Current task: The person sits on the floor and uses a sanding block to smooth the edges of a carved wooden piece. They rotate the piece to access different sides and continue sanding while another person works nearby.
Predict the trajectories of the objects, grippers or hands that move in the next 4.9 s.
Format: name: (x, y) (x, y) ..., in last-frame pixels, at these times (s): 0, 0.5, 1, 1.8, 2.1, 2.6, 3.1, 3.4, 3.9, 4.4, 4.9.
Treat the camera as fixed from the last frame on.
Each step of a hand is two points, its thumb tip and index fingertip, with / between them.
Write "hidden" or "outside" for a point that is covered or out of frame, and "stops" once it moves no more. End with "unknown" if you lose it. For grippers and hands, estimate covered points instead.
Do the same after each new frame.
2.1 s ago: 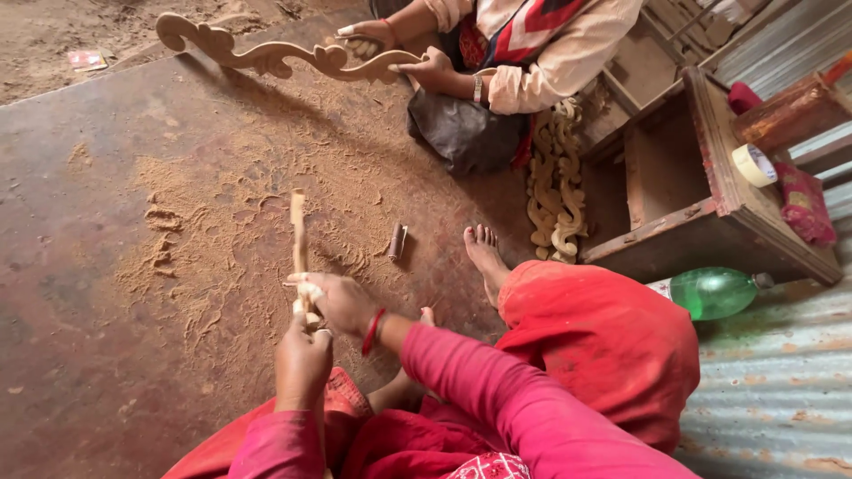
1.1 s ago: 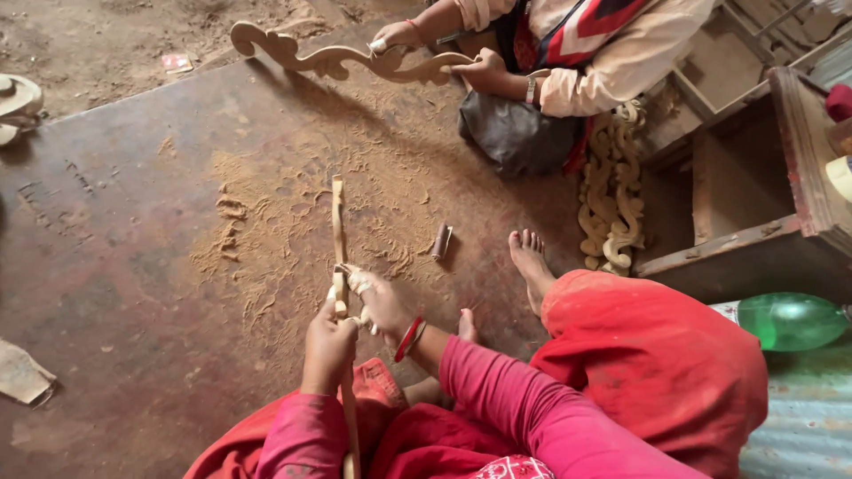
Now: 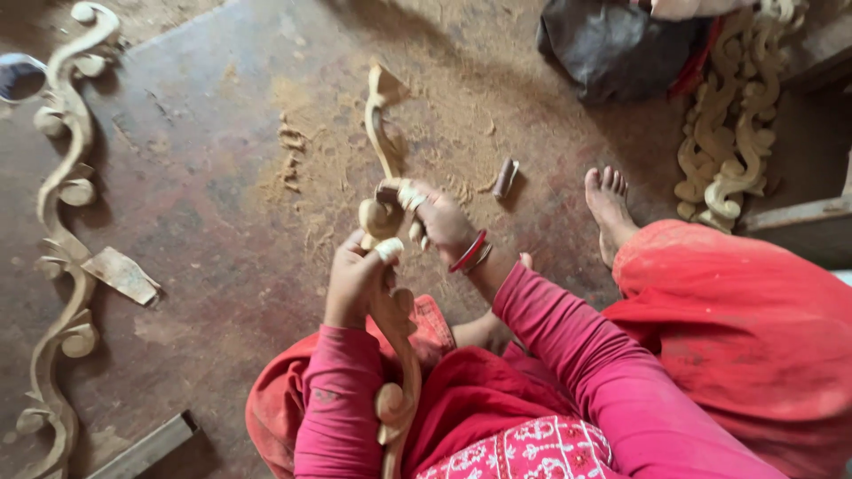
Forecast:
carved wooden scroll piece: (383, 266) (388, 262) (409, 256) (370, 276) (361, 259) (375, 257) (382, 292) (364, 301) (385, 294) (418, 241) (448, 226)
folded brown sandpaper: (390, 194) (385, 226) (401, 220) (431, 208) (442, 205) (377, 209) (383, 233) (398, 260) (400, 270) hidden hidden
left hand: (393, 245)/(392, 234) (401, 255)/(406, 242) (414, 251)/(415, 239) (370, 247)/(376, 239) (355, 251)/(372, 228) (388, 239)/(388, 228) (351, 262)/(386, 266) (400, 306)/(349, 264) (402, 327)/(386, 317) (427, 254)/(413, 239) (452, 243)/(433, 221)
right hand: (411, 200)/(391, 189) (394, 219)/(384, 202) (396, 227)/(387, 228) (448, 196)/(420, 186) (455, 203)/(422, 185) (390, 202)/(374, 180) (366, 231)/(364, 200) (395, 254)/(372, 225) (402, 257)/(379, 238) (395, 254)/(372, 237) (409, 227)/(384, 224)

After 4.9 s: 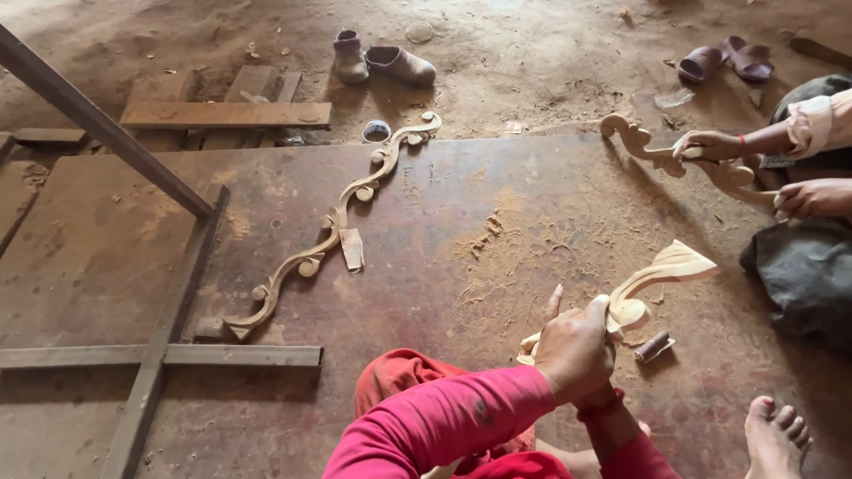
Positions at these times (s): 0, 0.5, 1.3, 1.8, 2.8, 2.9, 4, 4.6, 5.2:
carved wooden scroll piece: (615, 317) (597, 313) (586, 313) (599, 322) (571, 298) (584, 304) (595, 320) (597, 313) (598, 300)
left hand: (610, 330)/(604, 306) (594, 329)/(595, 309) (582, 327)/(585, 320) (591, 335)/(601, 321) (576, 315)/(575, 304) (580, 319)/(579, 307) (596, 330)/(597, 321) (611, 320)/(615, 314) (610, 314)/(614, 304)
right hand: (576, 325)/(557, 311) (553, 345)/(539, 334) (549, 347)/(537, 340) (534, 362)/(534, 344) (550, 329)/(542, 345) (546, 339)/(537, 339) (523, 353)/(520, 346) (542, 327)/(529, 324) (540, 340)/(528, 331)

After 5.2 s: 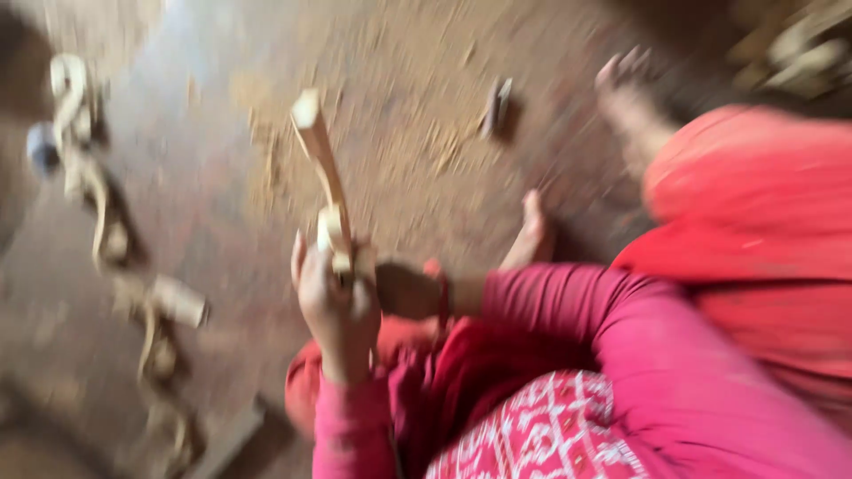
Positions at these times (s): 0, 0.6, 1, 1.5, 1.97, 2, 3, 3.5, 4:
carved wooden scroll piece: (339, 259) (374, 266) (371, 260) (365, 269) (351, 268) (354, 268) (250, 406) (297, 355) (373, 284)
folded brown sandpaper: hidden hidden hidden hidden hidden hidden (384, 274) (338, 259) (379, 253)
left hand: (363, 256)/(356, 244) (383, 267)/(373, 274) (379, 267)/(371, 270) (378, 273)/(371, 278) (374, 270)/(368, 280) (374, 271)/(368, 280) (227, 353)/(197, 314) (253, 310)/(255, 277) (360, 229)/(365, 214)
right hand: (361, 301)/(349, 298) (367, 298)/(353, 288) (372, 300)/(361, 294) (366, 297)/(358, 292) (367, 294)/(362, 287) (367, 295)/(362, 289) (365, 258)/(359, 256) (335, 273)/(330, 268) (376, 256)/(368, 238)

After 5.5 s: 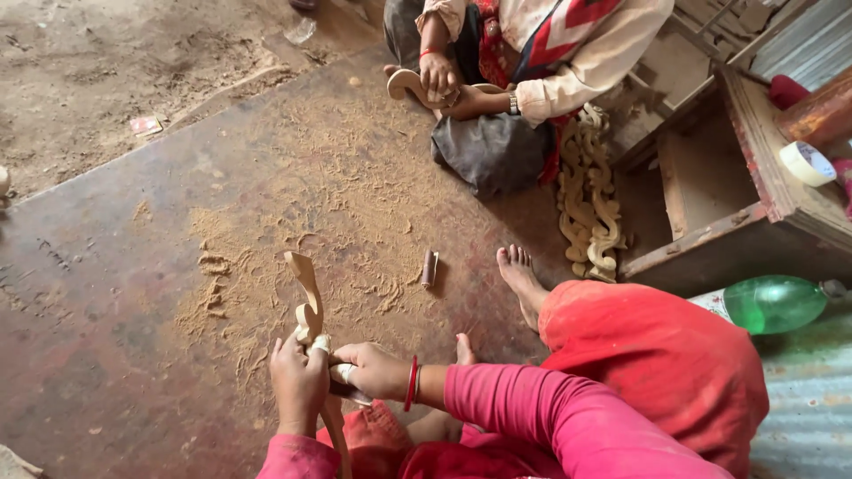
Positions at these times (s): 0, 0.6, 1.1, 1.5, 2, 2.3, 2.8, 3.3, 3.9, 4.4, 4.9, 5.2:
carved wooden scroll piece: (325, 392) (333, 398) (339, 413) (346, 407) (353, 407) (350, 405) (358, 397) (326, 402) (335, 397) (364, 404) (363, 385) (364, 392)
folded brown sandpaper: (346, 386) (349, 367) (358, 382) (369, 379) (372, 355) (373, 369) (372, 342) (357, 351) (343, 354) hidden hidden hidden
left hand: (320, 336)/(317, 334) (322, 343)/(311, 329) (326, 341)/(314, 329) (332, 333)/(320, 318) (335, 335)/(324, 317) (332, 331)/(320, 317) (337, 331)/(321, 313) (292, 334)/(276, 312) (320, 326)/(293, 299) (353, 340)/(337, 317) (354, 346)/(348, 335) (358, 344)/(347, 326)
right hand: (328, 364)/(314, 363) (342, 359)/(327, 359) (348, 360)/(334, 361) (358, 352)/(343, 353) (355, 352)/(338, 345) (356, 346)/(346, 349) (351, 339)/(339, 343) (357, 347)/(344, 337) (333, 355)/(330, 337) (354, 374)/(352, 379) (366, 382)/(363, 383) (367, 366)/(368, 374)

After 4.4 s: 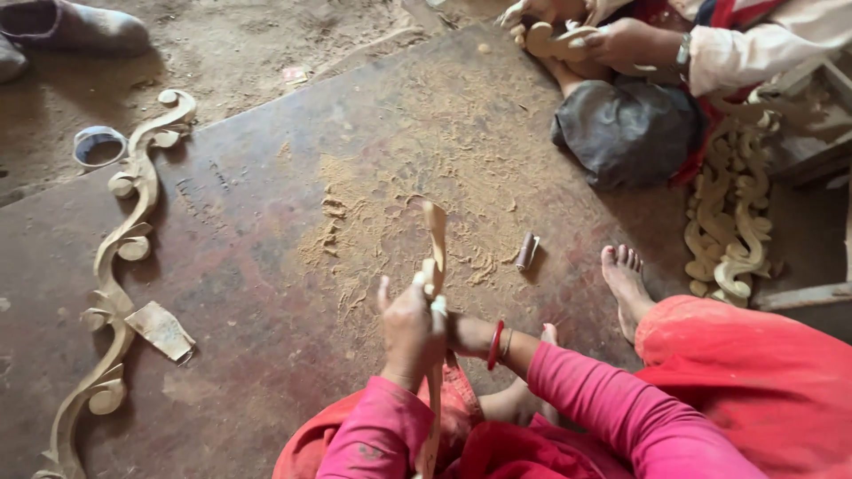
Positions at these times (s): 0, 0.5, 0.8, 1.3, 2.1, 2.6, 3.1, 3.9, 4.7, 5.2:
carved wooden scroll piece: (435, 359) (438, 342) (438, 349) (418, 370) (408, 349) (397, 351) (406, 342) (418, 334) (437, 347) (442, 337)
folded brown sandpaper: hidden hidden hidden hidden (414, 321) (419, 319) hidden hidden (440, 370) (461, 331)
left hand: (437, 297)/(427, 272) (437, 304)/(433, 292) (442, 303)/(435, 283) (420, 302)/(410, 276) (400, 284)/(394, 260) (395, 289)/(396, 264) (417, 295)/(413, 274) (424, 300)/(422, 281) (442, 304)/(441, 284) (447, 303)/(442, 268)
right hand: (428, 330)/(425, 335) (437, 341)/(433, 341) (440, 327)/(439, 335) (432, 326)/(426, 323) (419, 331)/(409, 322) (422, 315)/(413, 310) (403, 333)/(393, 310) (406, 337)/(401, 336) (410, 358)/(411, 368) (455, 304)/(445, 318)

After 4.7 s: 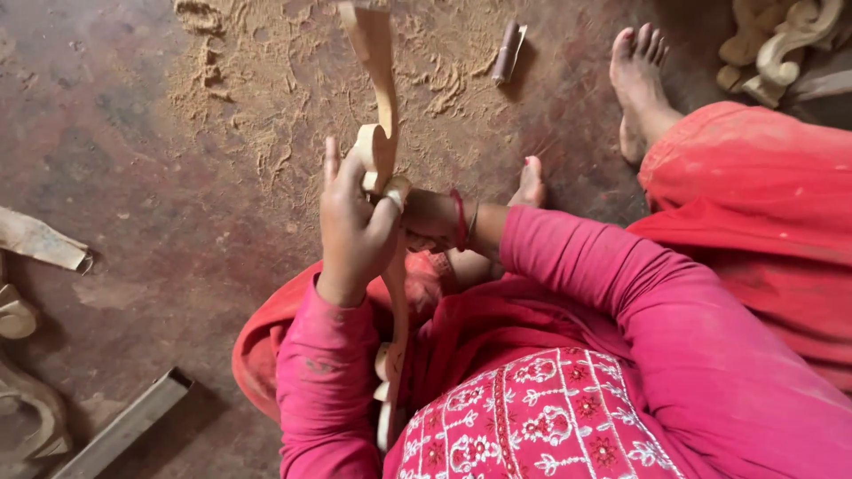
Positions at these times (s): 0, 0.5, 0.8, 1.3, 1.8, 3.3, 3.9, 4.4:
carved wooden scroll piece: (393, 246) (384, 260) (404, 298) (377, 303) (360, 291) (381, 231) (355, 189) (377, 197)
folded brown sandpaper: (415, 239) (433, 203) (459, 250) (441, 266) (409, 254) (400, 215) (422, 162) (385, 150)
left hand: (395, 187)/(391, 157) (388, 210)/(378, 147) (399, 265)/(382, 199) (366, 309)/(338, 224) (319, 319)/(298, 214) (418, 263)/(411, 274) (380, 206)/(380, 221) (373, 211)/(410, 224)
right hand: (379, 231)/(382, 240) (424, 169)/(412, 188) (450, 249)/(416, 245) (470, 301)/(402, 279) (413, 280)/(407, 265) (363, 179)/(367, 198) (411, 115)/(392, 119) (382, 163)/(366, 147)

